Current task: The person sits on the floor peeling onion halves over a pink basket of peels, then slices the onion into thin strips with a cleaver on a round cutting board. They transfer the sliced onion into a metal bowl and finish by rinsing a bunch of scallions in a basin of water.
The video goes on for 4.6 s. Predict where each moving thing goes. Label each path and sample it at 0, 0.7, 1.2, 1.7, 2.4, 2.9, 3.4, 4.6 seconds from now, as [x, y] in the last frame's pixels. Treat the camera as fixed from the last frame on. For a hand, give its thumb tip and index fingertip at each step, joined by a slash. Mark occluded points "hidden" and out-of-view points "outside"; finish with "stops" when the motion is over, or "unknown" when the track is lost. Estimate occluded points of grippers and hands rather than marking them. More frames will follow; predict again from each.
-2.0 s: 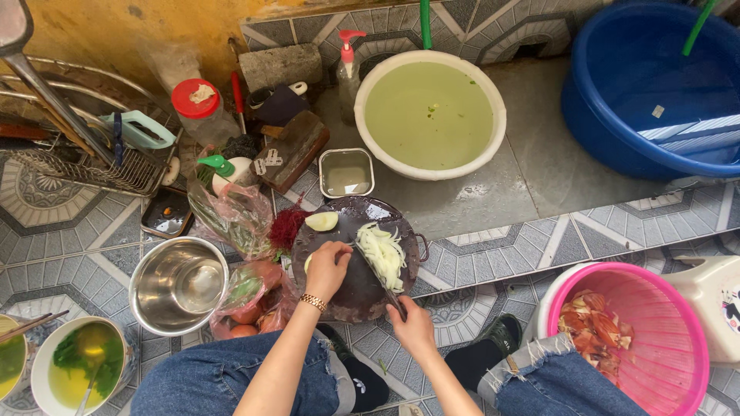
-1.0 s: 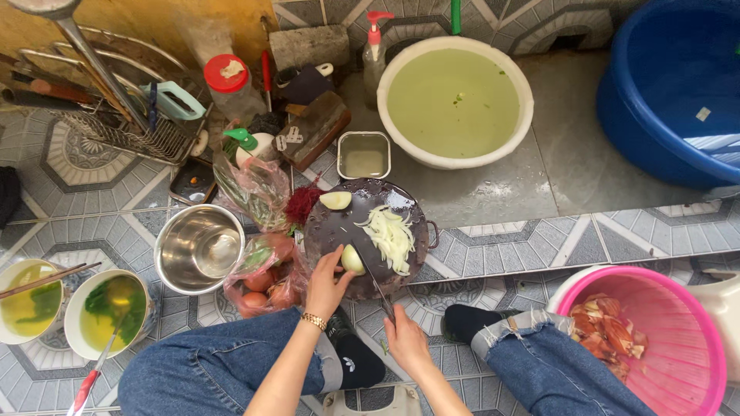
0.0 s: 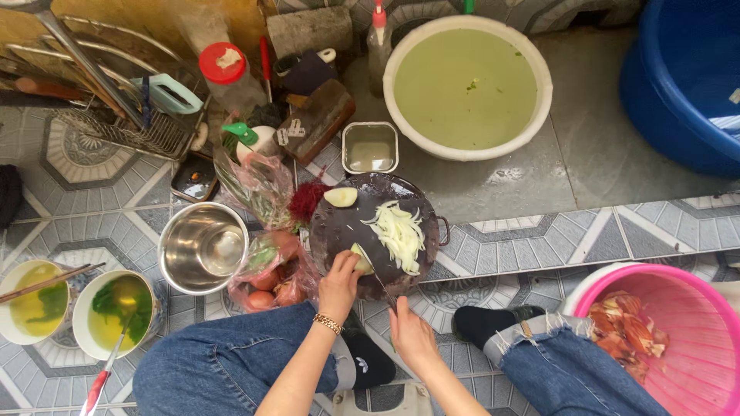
right hand: [387, 309]/[398, 306] [395, 320]/[405, 315] [398, 326]/[408, 318] [398, 328]/[409, 318] [398, 321]/[407, 314] [397, 325]/[408, 312] [392, 316]/[402, 307] [389, 311]/[401, 300]

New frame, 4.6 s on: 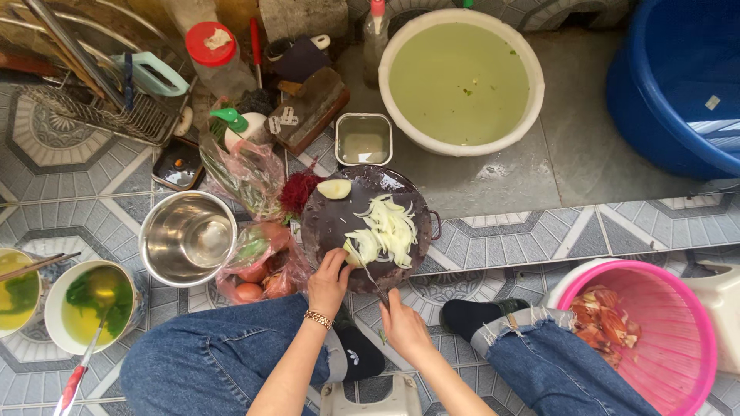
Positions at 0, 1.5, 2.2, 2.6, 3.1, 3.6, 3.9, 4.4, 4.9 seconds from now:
kitchen knife with dark handle: [372, 281] [373, 268] [369, 268] [369, 274] [369, 273] [370, 266] [368, 276] stops

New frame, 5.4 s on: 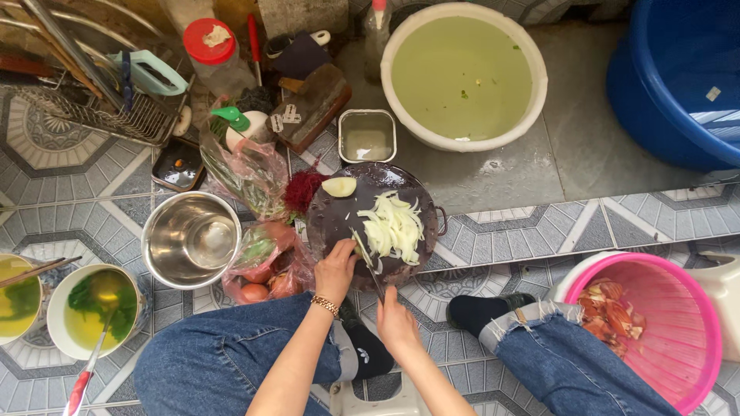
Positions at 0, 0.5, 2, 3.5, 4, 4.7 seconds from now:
kitchen knife with dark handle: [372, 272] [372, 275] [371, 268] [374, 276] [368, 271] [385, 257]
left hand: [360, 248]/[358, 235] [361, 248]/[358, 235] [360, 237]/[355, 236] [357, 237]/[356, 236] [357, 238]/[356, 238] [384, 240]/[360, 225]
right hand: [375, 298]/[387, 292] [376, 303]/[388, 297] [372, 292]/[384, 289] [381, 309]/[392, 302] [367, 289]/[380, 282] [395, 294]/[409, 287]

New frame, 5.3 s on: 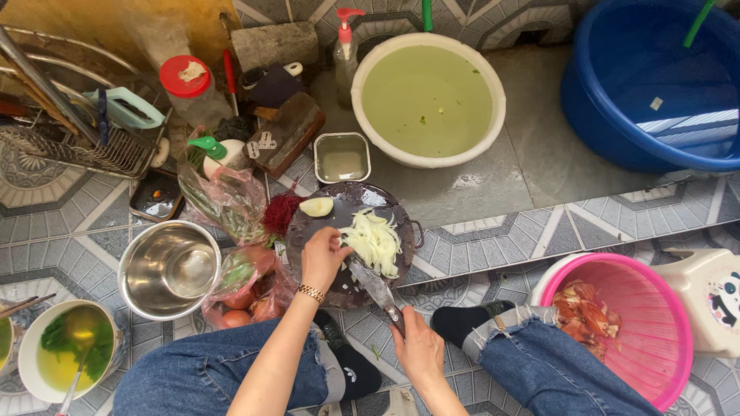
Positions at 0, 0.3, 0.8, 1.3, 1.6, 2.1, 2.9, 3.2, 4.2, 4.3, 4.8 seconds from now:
kitchen knife with dark handle: [379, 295] [376, 303] [376, 291] [392, 277] [354, 303] [363, 281] [356, 289] [355, 301] [352, 285] [357, 298] [357, 299]
peeled onion wedge: [317, 207] [317, 207] [317, 207] [317, 207] [321, 206] [316, 244] [337, 272] stops
left hand: [355, 243]/[346, 229] [365, 243]/[360, 232] [359, 233]/[356, 224] [355, 244]/[353, 243] [323, 210]/[327, 185] [325, 236]/[333, 230] [335, 266]/[326, 261] [333, 270]/[333, 262] stops
right hand: [392, 327]/[404, 316] [383, 328]/[394, 316] [380, 317]/[382, 317] [391, 308]/[386, 310] [364, 331]/[373, 329] [369, 305]/[370, 310] [367, 328]/[376, 324] [365, 333]/[374, 329] [360, 315]/[370, 307] [366, 325]/[375, 319] [365, 324]/[374, 311]

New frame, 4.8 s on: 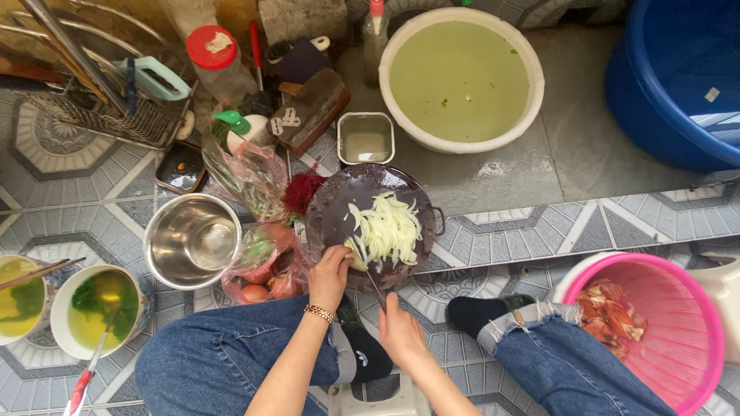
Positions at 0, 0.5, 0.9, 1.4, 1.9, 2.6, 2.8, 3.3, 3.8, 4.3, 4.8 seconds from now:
peeled onion wedge: [355, 257] [355, 256] [352, 257] [353, 258] [356, 259] [351, 251] [342, 248] [345, 253] [350, 252] stops
left hand: [352, 252]/[351, 245] [353, 251]/[352, 244] [353, 252]/[352, 245] [351, 253]/[351, 245] [350, 250]/[360, 245] [360, 246]/[351, 242] [347, 228]/[338, 236] [341, 254]/[344, 241] [351, 252]/[350, 242] stops
right hand: [380, 308]/[390, 296] [376, 300]/[386, 296] [377, 302]/[386, 295] [378, 313]/[389, 296] [378, 295]/[384, 298] [378, 296]/[385, 301] [373, 297]/[382, 302] [378, 305]/[389, 305] [382, 316]/[393, 312] [380, 304]/[391, 295] [375, 300]/[386, 295]

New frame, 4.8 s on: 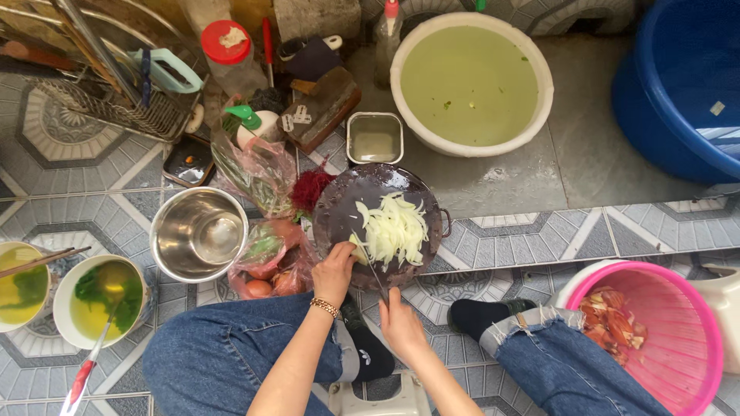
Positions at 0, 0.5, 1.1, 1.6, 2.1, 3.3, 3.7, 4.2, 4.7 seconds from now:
left hand: [358, 250]/[356, 240] [359, 249]/[357, 239] [360, 252]/[358, 243] [363, 250]/[363, 236] [363, 251]/[362, 239] [363, 243]/[355, 235] [359, 241]/[354, 242] [361, 238]/[357, 241] [362, 235]/[358, 238]
right hand: [379, 299]/[390, 294] [378, 292]/[387, 289] [379, 296]/[391, 287] [372, 282]/[382, 279] [374, 291]/[386, 285] [365, 290]/[371, 296] [377, 302]/[386, 306] [373, 292]/[383, 291] [371, 293]/[384, 292]

